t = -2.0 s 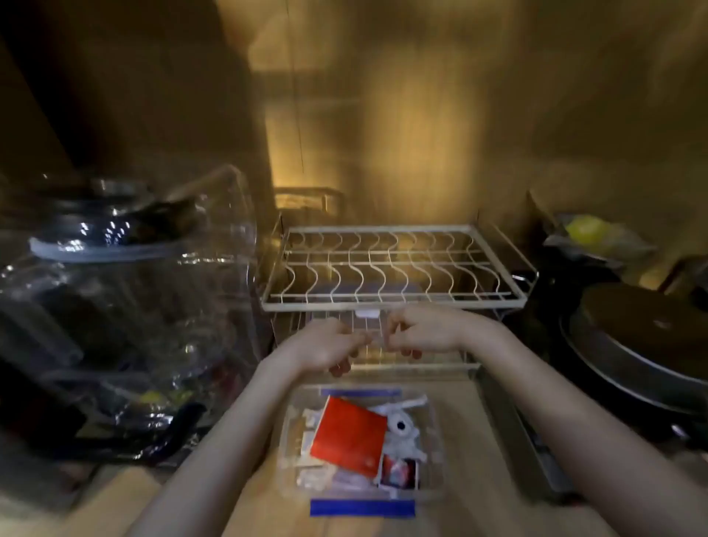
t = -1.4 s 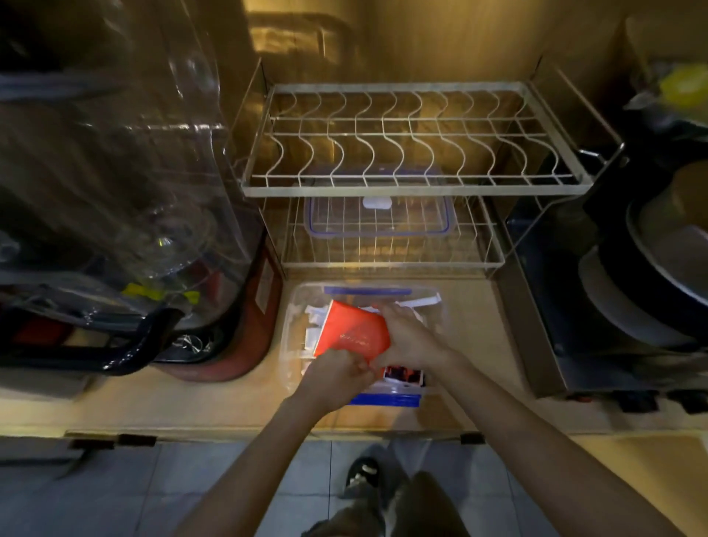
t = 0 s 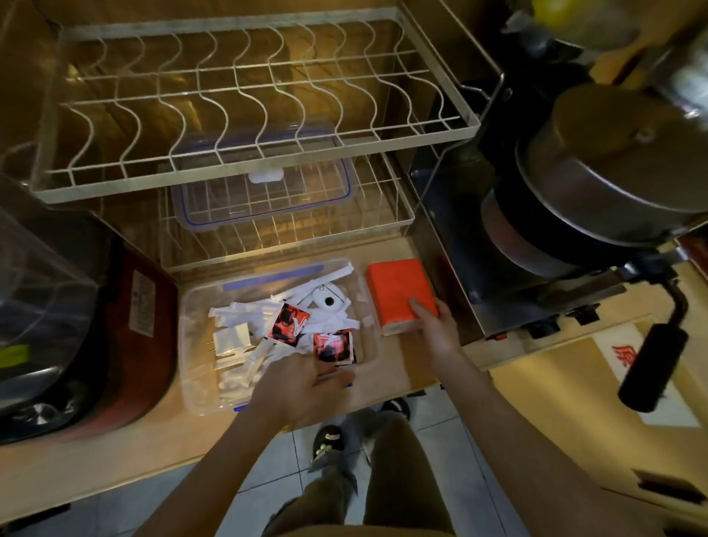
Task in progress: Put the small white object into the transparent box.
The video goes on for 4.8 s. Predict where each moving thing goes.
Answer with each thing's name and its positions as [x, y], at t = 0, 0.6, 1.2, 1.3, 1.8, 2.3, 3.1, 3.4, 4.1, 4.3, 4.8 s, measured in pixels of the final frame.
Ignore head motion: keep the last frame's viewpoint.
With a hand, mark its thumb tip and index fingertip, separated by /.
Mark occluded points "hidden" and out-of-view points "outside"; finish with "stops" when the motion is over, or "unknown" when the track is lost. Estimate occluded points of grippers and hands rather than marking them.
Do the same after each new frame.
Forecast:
white oval earbud case: [329, 299] [329, 299] [329, 299] [329, 299] [329, 299] [317, 295] [330, 290] [397, 270] [403, 297] stops
white charger block: hidden hidden hidden hidden hidden hidden hidden [334, 277] [394, 267] stops
red and black sachets: [333, 347] [333, 347] [324, 347] [324, 348] [319, 349] [322, 356] [322, 356] [322, 356] [322, 356] [322, 356] [310, 351]
left hand: [351, 368]/[340, 381] [306, 339]/[307, 347] [296, 322]/[275, 307] [296, 324]/[274, 307] [289, 339]/[289, 333] [260, 349]/[260, 331] [242, 322]/[242, 310] [344, 286]/[328, 270] [412, 269]/[396, 264] [409, 265]/[397, 253] [300, 344]/[300, 320]
right hand: [411, 300]/[426, 297] [337, 315]/[329, 302] [341, 335]/[328, 325] [342, 335]/[329, 324] [339, 322]/[323, 316] [319, 301]/[330, 284] [328, 285]/[337, 285] [388, 269]/[403, 256] [411, 305]/[406, 269] [412, 295]/[408, 263] [334, 341]/[319, 330]

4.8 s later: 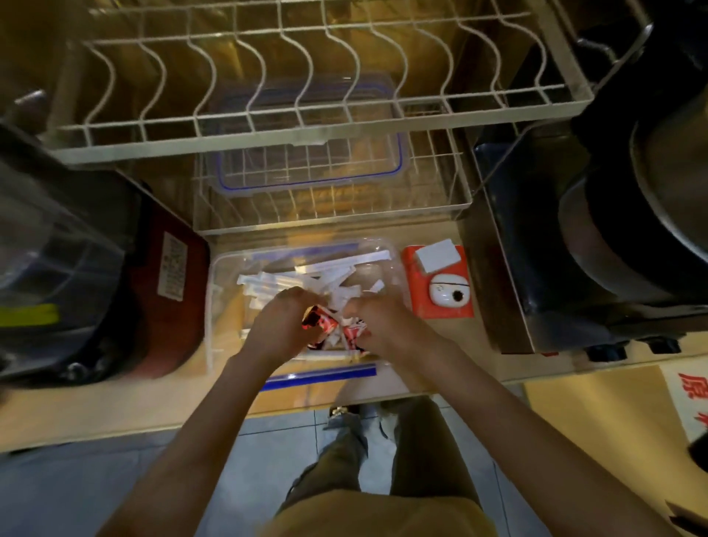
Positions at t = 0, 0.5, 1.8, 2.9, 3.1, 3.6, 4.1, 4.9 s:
red and black sachets: [335, 327] [338, 325] [325, 309] [327, 309] [323, 310] [320, 297] [335, 287] [335, 292]
left hand: [323, 329]/[326, 303] [319, 333]/[305, 303] [297, 314]/[291, 292] [291, 314]/[302, 293] [294, 306]/[298, 291] [298, 304]/[291, 292] [306, 294]/[305, 283] [311, 302]/[302, 302]
right hand: [359, 333]/[345, 317] [369, 317]/[354, 315] [362, 324]/[359, 328] [311, 325]/[323, 317] [302, 323]/[315, 303] [309, 316]/[308, 309] [332, 303]/[330, 281] [337, 299]/[330, 284]

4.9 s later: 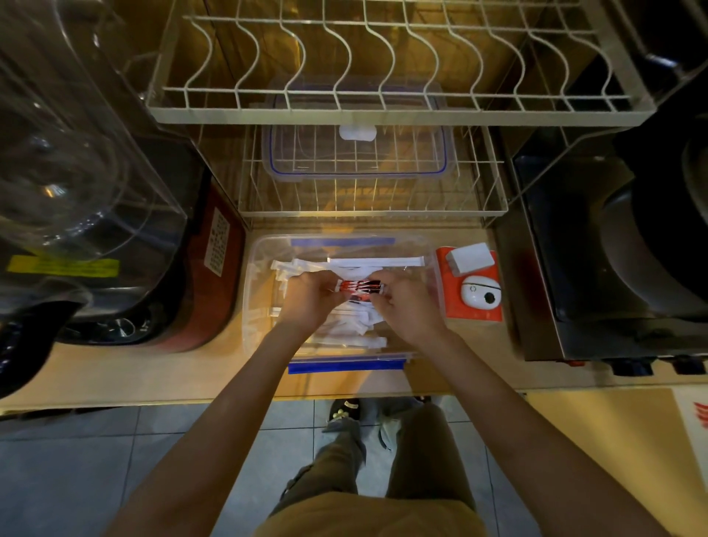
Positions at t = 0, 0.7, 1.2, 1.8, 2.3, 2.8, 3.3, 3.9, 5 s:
red and black sachets: [360, 289] [433, 275] [427, 288] [388, 305] [383, 316] [402, 325] [412, 322] [410, 324] [401, 320]
bundle of white wrapped straws: [341, 314] [318, 294] [321, 293] [312, 295] [315, 300] [315, 300] [315, 300] [315, 300] [331, 301]
left hand: [348, 290]/[338, 290] [390, 317]/[397, 273] [394, 332]/[412, 312] [379, 324]/[390, 293] [379, 306]/[388, 302] [400, 322]/[392, 311] [410, 315]/[398, 315] [409, 317]/[399, 313] [315, 342]/[324, 274]
right hand: [374, 290]/[367, 275] [426, 280]/[431, 267] [417, 290]/[424, 272] [392, 301]/[393, 288] [393, 311]/[393, 309] [434, 290]/[442, 266] [437, 289]/[448, 254] [435, 289]/[438, 276] [404, 276]/[393, 263]

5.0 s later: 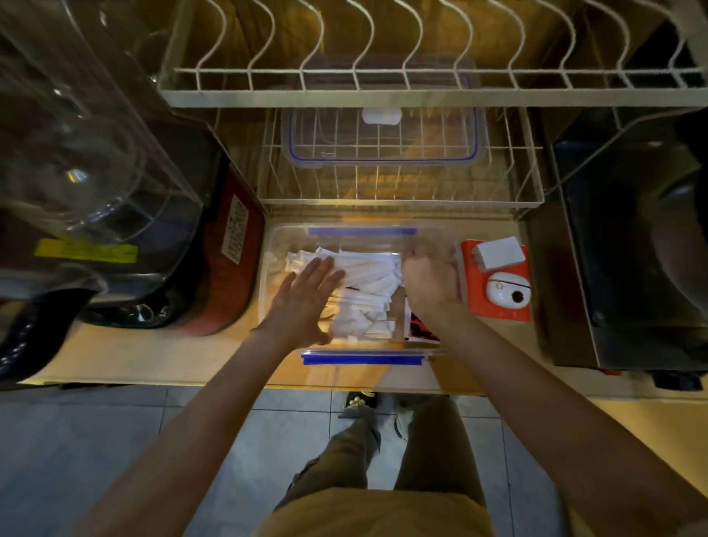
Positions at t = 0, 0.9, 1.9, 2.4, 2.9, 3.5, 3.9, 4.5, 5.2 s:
bundle of white wrapped straws: [348, 291] [355, 293] [359, 288] [364, 279] [360, 250] [342, 249] [356, 258] [337, 249] [340, 249]
single white wrapped straw: hidden hidden hidden hidden [406, 260] [406, 260] [406, 260] [381, 292] [387, 265]
left hand: [331, 333]/[341, 264] [346, 339]/[354, 250] [353, 299]/[358, 259] [352, 283]/[350, 268] [362, 269]/[351, 250] [365, 273]/[368, 243] [367, 280]/[366, 255] [368, 264]/[362, 241] [366, 264]/[361, 246]
right hand: [424, 269]/[414, 255] [402, 282]/[394, 262] [377, 299]/[387, 264] [392, 289]/[404, 275] [352, 281]/[357, 265] [311, 261]/[329, 227] [326, 261]/[337, 238] [404, 266]/[398, 277] [394, 251]/[390, 264]

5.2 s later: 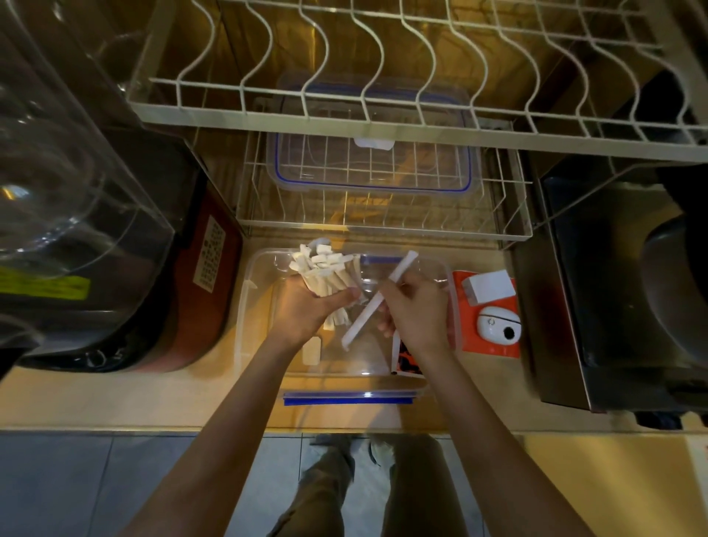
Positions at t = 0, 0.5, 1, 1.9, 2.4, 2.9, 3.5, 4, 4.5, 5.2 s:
bundle of white wrapped straws: [325, 273] [333, 270] [344, 271] [350, 275] [365, 276] [356, 288] [372, 268] [371, 256] [351, 298] [326, 348]
single white wrapped straw: [379, 299] [366, 272] hidden hidden hidden hidden hidden hidden hidden hidden
left hand: [356, 295]/[350, 274] [365, 295]/[365, 272] [368, 301]/[371, 278] [392, 313]/[390, 282] [373, 295]/[374, 278] [394, 350]/[392, 315] [377, 318]/[380, 282] [406, 321]/[398, 303] [343, 316]/[342, 296] [329, 358]/[332, 328]
right hand: [385, 281]/[381, 296] [364, 286]/[360, 270] [345, 294]/[355, 256] [328, 292]/[334, 269] [320, 264]/[332, 202] [306, 330]/[307, 266] [340, 296]/[344, 255] [350, 293]/[352, 276] [370, 308]/[393, 240] [339, 361]/[332, 337]

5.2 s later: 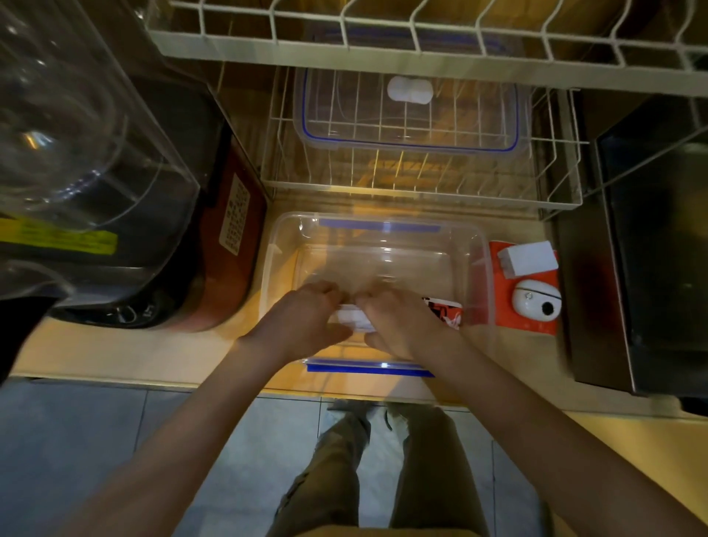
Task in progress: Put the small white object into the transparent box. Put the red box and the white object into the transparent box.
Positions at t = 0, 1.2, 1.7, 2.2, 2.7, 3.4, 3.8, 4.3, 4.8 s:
white oval earbud case: [537, 300] [537, 300] [537, 300] [537, 300] [524, 301] [498, 272] [422, 260] [418, 258] [435, 260]
white charger block: [528, 259] [528, 259] [528, 259] [528, 259] [536, 260] [470, 240] [396, 264] [395, 262] [405, 260]
bundle of white wrapped straws: [353, 317] [360, 327] [374, 332] [415, 332] stops
left hand: [353, 328]/[356, 298] [360, 313]/[342, 313] [364, 319]/[353, 296] [514, 265]/[500, 250] [520, 269]/[521, 247] [474, 270]/[467, 234] [413, 280]/[388, 268] [412, 280]/[383, 245] [398, 275]/[395, 253]
right hand: [362, 331]/[356, 307] [374, 307]/[360, 299] [424, 285]/[408, 270] [541, 298]/[573, 280] [520, 299]/[557, 283] [492, 282]/[528, 247] [426, 266]/[445, 238] [422, 277]/[438, 255] [420, 316]/[429, 281]

